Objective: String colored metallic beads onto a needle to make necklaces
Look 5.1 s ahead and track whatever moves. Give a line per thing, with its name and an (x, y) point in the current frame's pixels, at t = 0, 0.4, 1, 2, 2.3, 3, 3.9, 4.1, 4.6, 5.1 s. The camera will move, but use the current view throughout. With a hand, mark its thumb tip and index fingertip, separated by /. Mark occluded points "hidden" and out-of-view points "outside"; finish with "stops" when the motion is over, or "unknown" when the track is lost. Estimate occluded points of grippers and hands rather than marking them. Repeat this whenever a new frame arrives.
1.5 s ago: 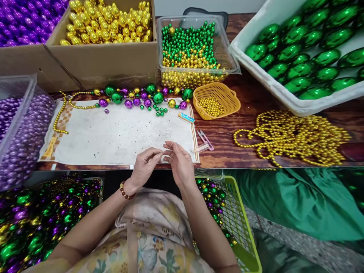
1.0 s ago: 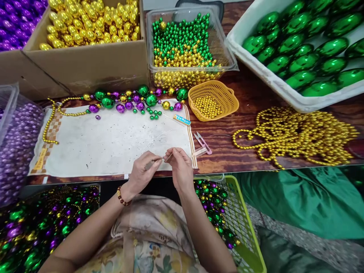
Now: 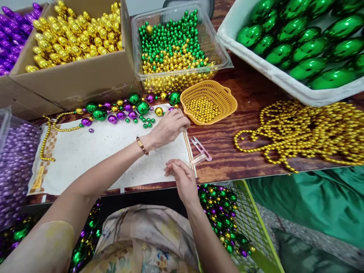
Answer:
long beading needle with thread: hidden (162, 162) (158, 160) (159, 159) (158, 161) (234, 182) (173, 157) (170, 157) (156, 149) (152, 154)
small green bead: hidden hidden hidden hidden hidden hidden hidden (143, 120) (136, 127) (134, 130)
left hand: (185, 127)/(185, 129) (162, 160)/(164, 158) (158, 161)/(160, 159) (156, 163)/(162, 163) (154, 162)/(161, 166) (135, 162)/(141, 160) (142, 131)/(146, 127) (145, 129)/(149, 124) (134, 126)/(138, 126) (131, 129)/(131, 128)
right hand: (173, 163)/(167, 168) (166, 164)/(162, 172) (159, 163)/(156, 173) (159, 162)/(156, 170) (158, 162)/(155, 170) (252, 185)/(246, 184) (176, 168)/(175, 171) (174, 170)/(174, 171) (164, 165)/(162, 165) (159, 167)/(157, 166)

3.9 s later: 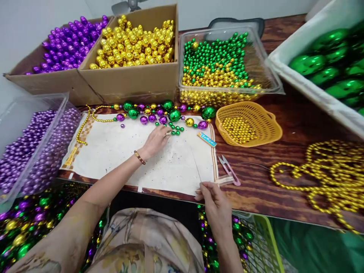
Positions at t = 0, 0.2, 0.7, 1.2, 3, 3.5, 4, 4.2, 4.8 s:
long beading needle with thread: (198, 171) (195, 171) (185, 159) (180, 163) hidden hidden (178, 155) (176, 154) (173, 154)
small green bead: hidden (173, 127) (171, 133) (168, 135) hidden hidden (181, 164) (179, 162) (175, 161)
large purple bead: hidden hidden hidden hidden hidden hidden (75, 38) (132, 119) (137, 118)
large purple bead: hidden hidden hidden hidden hidden hidden (82, 53) (124, 118) (135, 125)
large purple bead: hidden hidden hidden hidden hidden hidden (66, 39) (126, 108) (140, 122)
left hand: (171, 137)/(175, 134) (173, 136)/(177, 132) (170, 131)/(172, 132) (167, 134)/(166, 133) (91, 77)/(97, 73) (92, 73)/(94, 69) (81, 49)/(84, 43) (131, 122)/(136, 116) (142, 130)/(145, 121)
right hand: (201, 184)/(198, 186) (199, 185)/(197, 186) (192, 177)/(187, 176) (186, 178)/(182, 176) unknown

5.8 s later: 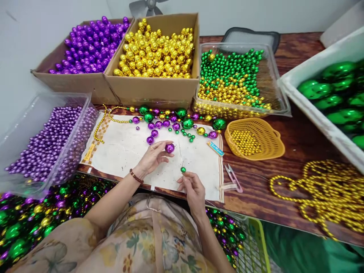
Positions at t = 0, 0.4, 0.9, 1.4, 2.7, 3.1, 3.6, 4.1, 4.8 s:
long beading needle with thread: (181, 159) (184, 162) (179, 164) (178, 163) (180, 163) (180, 163) (178, 164) (181, 164) (199, 154)
small green bead: (183, 170) (187, 177) (184, 180) (182, 179) (182, 174) (181, 175) (180, 178) (182, 173) (197, 170)
large purple bead: (169, 148) (173, 143) (171, 139) (171, 139) (178, 146) (179, 147) (176, 141) (183, 151) (198, 162)
left hand: (167, 143)/(172, 141) (174, 148)/(176, 137) (173, 142)/(172, 133) (171, 138)/(172, 133) (178, 146)/(179, 138) (182, 149)/(180, 139) (177, 141)/(177, 135) (186, 155)/(183, 144) (220, 91)/(222, 94)
right hand: (184, 175)/(183, 175) (188, 182)/(186, 182) (185, 186)/(183, 185) (184, 185)/(182, 184) (184, 179)/(181, 180) (183, 180)/(178, 180) (181, 184)/(177, 183) (182, 178)/(177, 178) (197, 175)/(191, 176)

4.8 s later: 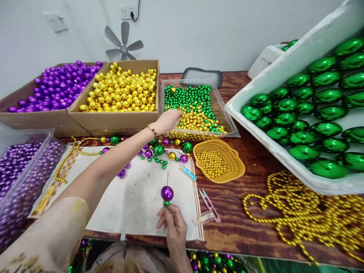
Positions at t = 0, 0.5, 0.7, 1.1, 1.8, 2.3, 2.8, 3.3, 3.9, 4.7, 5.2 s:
long beading needle with thread: (168, 184) (167, 183) (167, 182) (167, 182) (157, 179) (152, 183) (150, 182) (169, 193) (208, 189) (284, 242) (246, 223)
small green bead: (167, 203) (164, 206) (163, 206) (165, 205) (165, 200) (164, 202) (162, 198) hidden hidden (82, 176) (82, 176)
large purple bead: (167, 193) (169, 193) (168, 193) (168, 192) (158, 191) (153, 195) (150, 192) (150, 214) hidden hidden hidden
small gold bead: hidden hidden hidden hidden (151, 161) (143, 165) (142, 168) (136, 183) (129, 198) hidden hidden
left hand: (177, 120)/(180, 122) (180, 122)/(182, 122) (182, 121)/(185, 120) (186, 120)/(187, 120) (151, 158)/(156, 156) (144, 165)/(147, 158) (144, 171)/(147, 162) (164, 198)/(163, 205) (132, 202)/(132, 206) (112, 184)/(116, 175) (267, 118)/(258, 114)
right hand: (167, 210)/(162, 211) (169, 209)/(164, 209) (170, 209)/(164, 209) (170, 207)/(164, 209) (163, 217)/(158, 214) (157, 220)/(154, 217) (155, 214)/(155, 207) (168, 200)/(168, 193) (192, 201)/(194, 200) (309, 249)/(308, 239) (253, 230)/(245, 225)

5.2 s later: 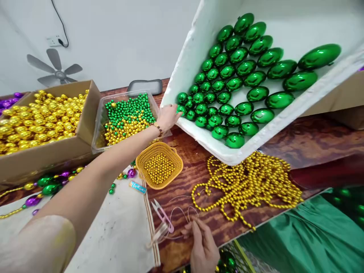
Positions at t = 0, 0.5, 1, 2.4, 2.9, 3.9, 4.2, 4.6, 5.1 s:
long beading needle with thread: (189, 217) (191, 217) (179, 231) (90, 239) (85, 246) (73, 243) (75, 244) (77, 244) (77, 248)
large green ball bead: (181, 111) (188, 105) (138, 176) (44, 228) (32, 242) (24, 236) (20, 226) (26, 236) (17, 241)
left hand: (181, 113)/(176, 111) (193, 110)/(188, 97) (140, 189)/(139, 163) (20, 245)/(35, 211) outside/(20, 224) outside/(14, 220) outside/(15, 210) outside/(15, 221) outside
right hand: (194, 223)/(191, 219) (196, 223)/(192, 220) (190, 226)/(190, 219) (88, 272)/(81, 267) (86, 270)/(76, 269) (71, 270)/(65, 269) outside outside/(66, 270) (73, 269)/(67, 267)

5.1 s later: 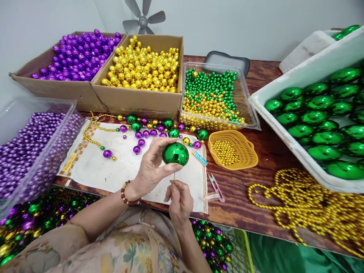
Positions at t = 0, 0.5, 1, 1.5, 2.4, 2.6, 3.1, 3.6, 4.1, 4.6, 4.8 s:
long beading needle with thread: (174, 176) (171, 169) (171, 175) (171, 175) (194, 177) (225, 181) (255, 187) (251, 185) (253, 185) (250, 184) (248, 184)
large green ball bead: (175, 155) (170, 146) (173, 154) (175, 156) (166, 144) (168, 147) (222, 149) (218, 158) stops
large green ball bead: hidden hidden hidden hidden hidden hidden hidden (350, 140) (348, 155) (254, 155) (265, 154)
left hand: (180, 164)/(175, 141) (175, 150)/(168, 136) (181, 163)/(173, 143) (175, 162)/(176, 143) (171, 146)/(169, 137) (174, 152)/(173, 143) (229, 158)/(231, 152) (332, 146)/(363, 139) (331, 160)/(345, 150) (260, 165)/(262, 154) (319, 153)/(328, 144)
right hand: (173, 186)/(168, 183) (171, 185)/(166, 181) (170, 185)/(165, 182) (170, 186)/(165, 182) (195, 195)/(190, 192) (217, 200)/(214, 197) (248, 202)/(241, 199) (249, 203)/(239, 197) (253, 204)/(241, 198) (247, 203)/(239, 198) (245, 203)/(238, 197)

